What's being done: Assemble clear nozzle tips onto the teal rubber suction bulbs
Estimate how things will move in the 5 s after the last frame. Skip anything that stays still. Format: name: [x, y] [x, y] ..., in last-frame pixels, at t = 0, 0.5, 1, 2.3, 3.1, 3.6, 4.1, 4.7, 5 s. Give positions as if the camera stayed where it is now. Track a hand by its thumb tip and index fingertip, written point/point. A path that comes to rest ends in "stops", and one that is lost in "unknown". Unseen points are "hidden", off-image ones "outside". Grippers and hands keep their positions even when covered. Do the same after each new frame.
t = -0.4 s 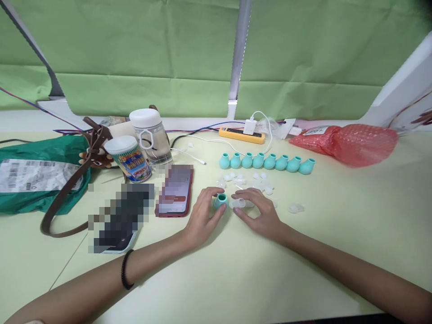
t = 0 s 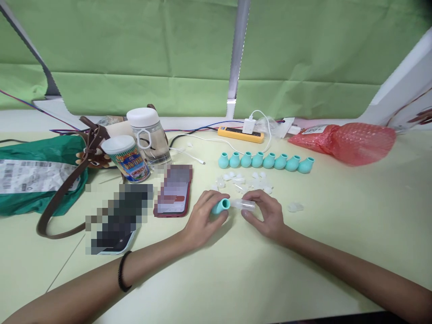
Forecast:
teal rubber suction bulb: [221, 207] [219, 219] [219, 221] [209, 207] [210, 210] [216, 217] stops
clear plastic connector tube: [244, 205] [237, 214] [237, 218] [217, 192] [221, 202] [230, 212] stops
translucent white nozzle tip: hidden hidden hidden [249, 203] [252, 212] [244, 201] [238, 208] [235, 207] [235, 207]
left hand: [225, 210]/[231, 199] [230, 223]/[232, 214] [236, 227]/[234, 219] [218, 197]/[220, 194] [226, 207]/[224, 200] [233, 218]/[234, 209] [232, 220]/[237, 210] [230, 218]/[236, 209] [229, 218]/[231, 205]
right hand: [244, 211]/[245, 203] [239, 220]/[233, 214] [238, 224]/[234, 222] [244, 203]/[238, 197] [251, 215]/[254, 215] [244, 198]/[243, 199] [240, 213]/[237, 205] [239, 208]/[247, 209] [237, 205]/[246, 208]

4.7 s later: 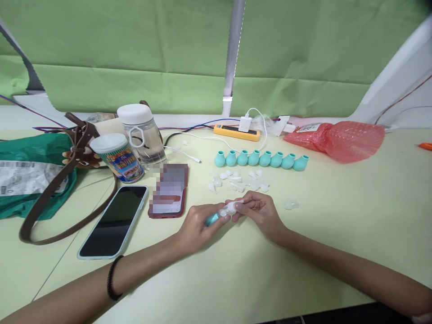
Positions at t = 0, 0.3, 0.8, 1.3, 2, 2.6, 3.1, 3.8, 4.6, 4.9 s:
teal rubber suction bulb: [212, 220] [213, 219] [212, 220] [214, 222] [211, 219] [214, 224] [215, 220] [201, 162] stops
clear plastic connector tube: [224, 212] [224, 211] [224, 212] [224, 215] [223, 213] [223, 219] [225, 215] [202, 152] stops
translucent white nozzle tip: [232, 207] [232, 207] [232, 208] [231, 210] [231, 209] [230, 214] [234, 208] [202, 145] stops
left hand: [227, 218]/[233, 209] [226, 217]/[228, 205] [227, 218]/[232, 208] [225, 220]/[227, 208] [228, 218]/[223, 213] [230, 226]/[225, 221] [228, 220]/[228, 219] [208, 157]/[202, 157] [225, 176]/[229, 173] [222, 180]/[230, 177]
right hand: [236, 208]/[244, 209] [234, 204]/[243, 207] [235, 206]/[241, 209] [233, 217]/[246, 215] [236, 207]/[234, 207] [233, 218]/[240, 222] [237, 210]/[236, 203] [240, 201]/[235, 201] [231, 213]/[224, 208] [231, 218]/[226, 214]

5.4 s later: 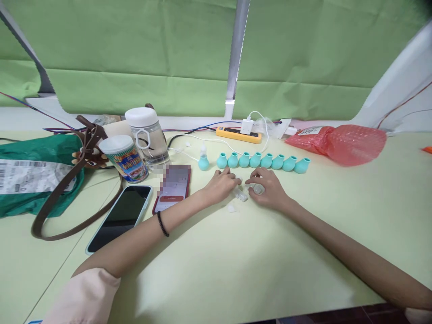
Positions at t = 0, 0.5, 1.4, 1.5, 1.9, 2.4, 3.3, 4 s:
clear plastic connector tube: hidden [236, 197] [230, 216] [231, 217] [232, 220] [236, 220] [235, 223] [230, 218]
small translucent valve insert: hidden hidden [235, 212] [235, 213] [235, 213] [241, 215] [242, 219] [236, 215]
left hand: [231, 184]/[239, 185] [241, 205]/[238, 193] [230, 222]/[235, 216] [230, 222]/[236, 217] [231, 225]/[240, 217] [233, 226]/[243, 229] [237, 229]/[241, 220] [231, 224]/[235, 216]
right hand: [251, 188]/[247, 186] [248, 189]/[247, 191] [239, 215]/[233, 212] [240, 214]/[234, 212] [240, 224]/[232, 223] [238, 222]/[232, 216] [240, 227]/[234, 221] [258, 193]/[248, 186]

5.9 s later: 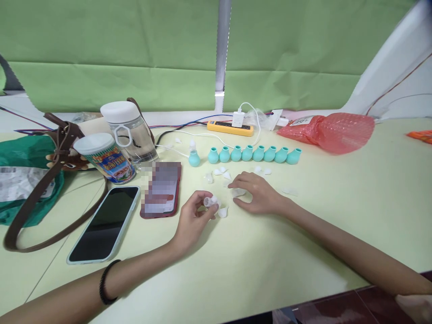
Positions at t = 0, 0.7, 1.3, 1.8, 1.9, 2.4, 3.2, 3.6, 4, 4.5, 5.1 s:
teal rubber suction bulb: [225, 156] [225, 156] [236, 157] [237, 208] [237, 209] [230, 230] [231, 224] [227, 233] [226, 231] [228, 229] [211, 209]
clear plastic connector tube: [210, 202] [210, 205] [208, 201] [215, 212] [215, 212] [212, 224] [211, 220] [209, 221] [207, 212] [203, 201] [200, 188]
left hand: [217, 205]/[213, 199] [218, 206]/[215, 199] [213, 202]/[210, 198] [209, 210]/[212, 213] [209, 210]/[212, 214] [205, 213]/[205, 220] [205, 209]/[207, 216] [204, 213]/[208, 221] [206, 211]/[208, 219] [210, 212]/[211, 218] [202, 191]/[208, 192]
right hand: [237, 199]/[228, 191] [233, 167]/[233, 148] [235, 163]/[243, 155] [231, 217]/[228, 206] [231, 217]/[228, 207] [219, 237]/[218, 223] [212, 231]/[215, 212] [215, 223]/[215, 239] [215, 218]/[216, 231] [213, 246]/[214, 216] [227, 218]/[220, 191]

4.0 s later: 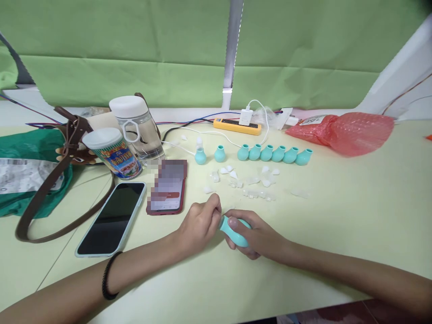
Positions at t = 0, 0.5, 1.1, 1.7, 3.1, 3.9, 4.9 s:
teal rubber suction bulb: [236, 232] [238, 230] [223, 209] [214, 214] [215, 219] [198, 171] [198, 170]
clear plastic connector tube: [217, 211] [214, 200] [211, 187] [230, 206] [231, 211] [196, 164] [197, 162]
translucent white nozzle tip: [265, 169] [265, 169] [265, 169] [264, 178] [245, 207] [194, 160] [197, 154]
left hand: [215, 210]/[218, 218] [219, 212]/[220, 218] [213, 190]/[218, 191] [233, 214]/[232, 210] [235, 222]/[239, 208] [198, 167]/[194, 170] [215, 186]/[220, 178]
right hand: [225, 218]/[225, 231] [222, 247]/[223, 216] [239, 219]/[231, 190] [264, 180]/[268, 181] [246, 210]/[251, 212] [244, 182]/[240, 176] [254, 196]/[250, 193]

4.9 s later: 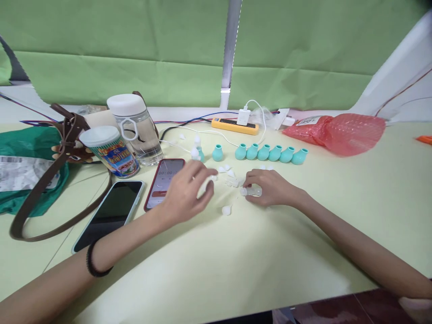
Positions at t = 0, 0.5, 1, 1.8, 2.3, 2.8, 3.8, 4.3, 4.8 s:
clear plastic connector tube: [251, 191] [232, 202] [221, 199] [224, 211] [224, 213] [225, 214] [229, 213] [228, 213] [219, 200]
left hand: [212, 183]/[217, 175] [238, 212]/[238, 189] [226, 208]/[224, 188] [228, 220]/[230, 201] [230, 219]/[230, 203] [229, 220]/[235, 203] [233, 221]/[234, 200] [233, 222]/[231, 201] [221, 209]/[224, 193]
right hand: [250, 194]/[247, 192] [233, 197]/[227, 201] [239, 198]/[235, 194] [231, 214]/[228, 211] [229, 215]/[230, 209] [227, 215]/[226, 204] [230, 215]/[233, 221] [229, 223]/[224, 219] [254, 167]/[250, 154]

